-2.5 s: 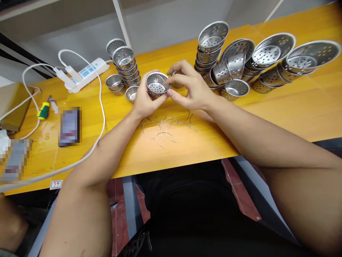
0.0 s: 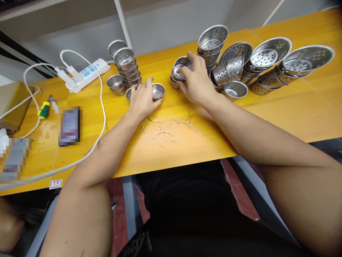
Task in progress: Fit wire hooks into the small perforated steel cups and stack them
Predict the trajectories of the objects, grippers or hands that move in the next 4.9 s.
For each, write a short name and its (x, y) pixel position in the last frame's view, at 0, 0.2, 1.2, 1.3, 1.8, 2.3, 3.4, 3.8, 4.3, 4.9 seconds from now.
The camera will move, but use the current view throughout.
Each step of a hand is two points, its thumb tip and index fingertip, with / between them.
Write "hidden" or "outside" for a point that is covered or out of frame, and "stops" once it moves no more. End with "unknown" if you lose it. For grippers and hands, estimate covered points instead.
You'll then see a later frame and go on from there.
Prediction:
small perforated steel cup: (157, 92) (157, 85) (158, 83) (158, 82) (157, 81) (157, 81) (156, 84) (158, 87) stops
curved wire hook: hidden hidden hidden (163, 119) (164, 115) (167, 97) (177, 68) (179, 67) (177, 69) (176, 72)
left hand: (160, 102)/(155, 81) (162, 97)/(153, 68) (164, 95)/(152, 69) (164, 95)/(152, 69) (164, 96)/(150, 69) (163, 95)/(152, 72) (166, 94)/(153, 72) (167, 97)/(157, 77) (166, 95)/(157, 73) (168, 98)/(158, 75)
right hand: (171, 91)/(168, 70) (168, 93)/(160, 69) (166, 121)/(166, 124) (166, 120)/(167, 123) (167, 114)/(167, 117) (164, 99)/(166, 98) (174, 70)/(177, 72) (175, 68)/(179, 71) (173, 71)/(175, 72) (173, 74)/(174, 75)

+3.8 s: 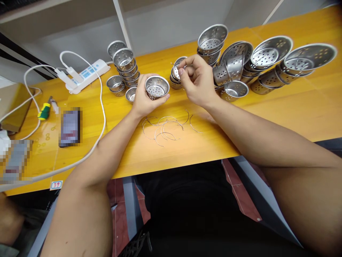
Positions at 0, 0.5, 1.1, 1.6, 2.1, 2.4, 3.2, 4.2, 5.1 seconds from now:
small perforated steel cup: (157, 88) (158, 83) (158, 86) (159, 88) (162, 90) (163, 91) (161, 90) (159, 88) (179, 72)
curved wire hook: (178, 67) (176, 69) (176, 72) (171, 77) (170, 80) (168, 83) (164, 90) (165, 84) hidden
left hand: (166, 97)/(156, 78) (165, 96)/(156, 73) (167, 98)/(157, 75) (168, 99)/(158, 79) (173, 109)/(163, 80) (174, 104)/(163, 82) (173, 102)/(164, 83) (168, 98)/(156, 78) (171, 104)/(162, 75)
right hand: (174, 69)/(178, 71) (173, 71)/(175, 72) (173, 75)/(173, 76) (169, 80)/(173, 79) (164, 82)/(171, 84) (163, 82)/(167, 85) (164, 97)/(172, 89) (163, 102)/(161, 85) (168, 90)/(168, 53)

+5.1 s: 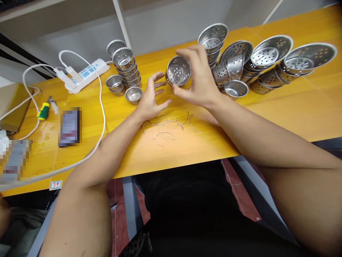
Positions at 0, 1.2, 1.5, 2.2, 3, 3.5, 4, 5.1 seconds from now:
small perforated steel cup: (178, 71) (183, 63) (184, 61) (181, 61) (183, 63) (183, 63) (183, 63) (187, 55)
small perforated steel cup: (134, 95) (134, 95) (134, 95) (134, 95) (134, 95) (133, 90) (132, 86) (149, 94)
short stack of perforated steel cups: (175, 82) (175, 82) (175, 83) (174, 83) (176, 84) (176, 84) (176, 84) (178, 75)
curved wire hook: hidden hidden hidden hidden hidden (167, 118) (167, 108) (174, 94)
left hand: (171, 104)/(162, 75) (167, 102)/(163, 78) (167, 102)/(163, 78) (168, 103)/(166, 81) (159, 98)/(156, 83) (157, 96)/(153, 81) (154, 97)/(150, 81) (155, 103)/(147, 83)
right hand: (168, 89)/(168, 53) (172, 102)/(163, 77) (173, 99)/(163, 68) (175, 108)/(160, 78) (166, 119)/(165, 108) (172, 116)/(172, 118) (171, 108)/(165, 108) (176, 93)/(174, 95)

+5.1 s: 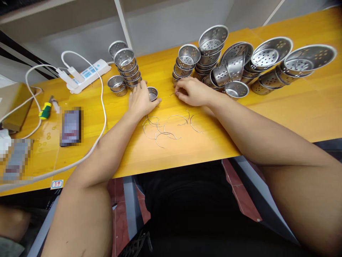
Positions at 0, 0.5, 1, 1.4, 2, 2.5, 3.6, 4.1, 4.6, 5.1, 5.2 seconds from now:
small perforated steel cup: (151, 94) (157, 88) (158, 86) (157, 87) (158, 85) (158, 85) (164, 91) (164, 90) (158, 89) (161, 90) (161, 90)
curved wire hook: (175, 94) (173, 89) (172, 84) (172, 82) (172, 74) (172, 71) (170, 81) (170, 82) (166, 86) (165, 89) (165, 90)
left hand: (156, 103)/(148, 84) (164, 99)/(154, 78) (173, 96)/(157, 75) (172, 96)/(157, 76) (168, 94)/(158, 74) (168, 94)/(157, 72) (172, 110)/(161, 80) (173, 110)/(162, 80) (164, 97)/(160, 81) (168, 105)/(163, 82) (169, 104)/(163, 82)
right hand: (177, 94)/(175, 95) (174, 92)/(174, 92) (169, 87)/(173, 88) (169, 84)/(171, 85) (171, 77)/(171, 77) (172, 75)/(171, 75) (165, 87)/(169, 86) (164, 86)/(168, 85) (167, 92)/(164, 85) (168, 96)/(170, 91) (167, 96)/(170, 91)

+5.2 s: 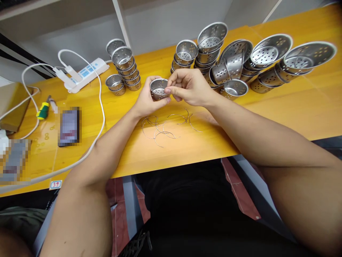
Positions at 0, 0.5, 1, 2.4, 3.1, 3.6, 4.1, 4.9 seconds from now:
small perforated steel cup: (159, 89) (162, 90) (157, 88) (163, 94) (176, 90) (188, 86) stops
small perforated steel cup: (122, 58) (122, 58) (122, 58) (122, 58) (122, 58) (124, 61) (134, 69) (148, 81)
bunch of curved wire hooks: (166, 128) (166, 128) (166, 128) (166, 128) (166, 128) (166, 128) (166, 128) (158, 126)
left hand: (168, 103)/(161, 81) (169, 106)/(163, 82) (165, 100)/(156, 78) (169, 109)/(165, 85) (133, 67)/(103, 44) (133, 71)/(113, 59) unknown
right hand: (164, 96)/(168, 90) (164, 99)/(169, 93) (162, 94)/(164, 84) (166, 99)/(165, 101) (169, 93)/(172, 93) (165, 105)/(166, 104) (181, 117)/(184, 117) (161, 147)/(141, 114)

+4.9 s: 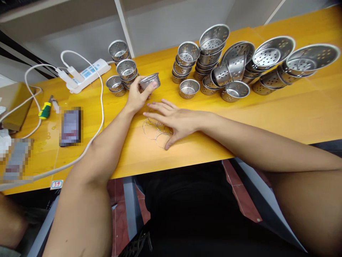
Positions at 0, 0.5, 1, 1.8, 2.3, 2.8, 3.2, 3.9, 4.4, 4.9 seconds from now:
curved wire hook: hidden hidden hidden hidden hidden (160, 105) (159, 109) (163, 99) (170, 85) (171, 74)
bunch of curved wire hooks: (160, 127) (161, 116) (163, 109) (163, 109) (162, 108) (156, 111) (155, 112) (161, 112) stops
left hand: (154, 85)/(151, 82) (157, 87)/(152, 83) (156, 87)/(152, 83) (155, 88)/(152, 84) (157, 88)/(153, 84) (158, 90)/(153, 84) (159, 89)/(153, 84) (157, 88)/(152, 82) (160, 95)/(151, 75) (160, 98)/(152, 74)
right hand: (162, 147)/(142, 114) (153, 120)/(150, 113) (153, 149)/(142, 142) (171, 138)/(168, 142) (170, 115)/(160, 104) (165, 110)/(159, 109) (162, 110)/(157, 112) (167, 98)/(164, 100) (164, 86)/(167, 89) (171, 81)/(169, 79)

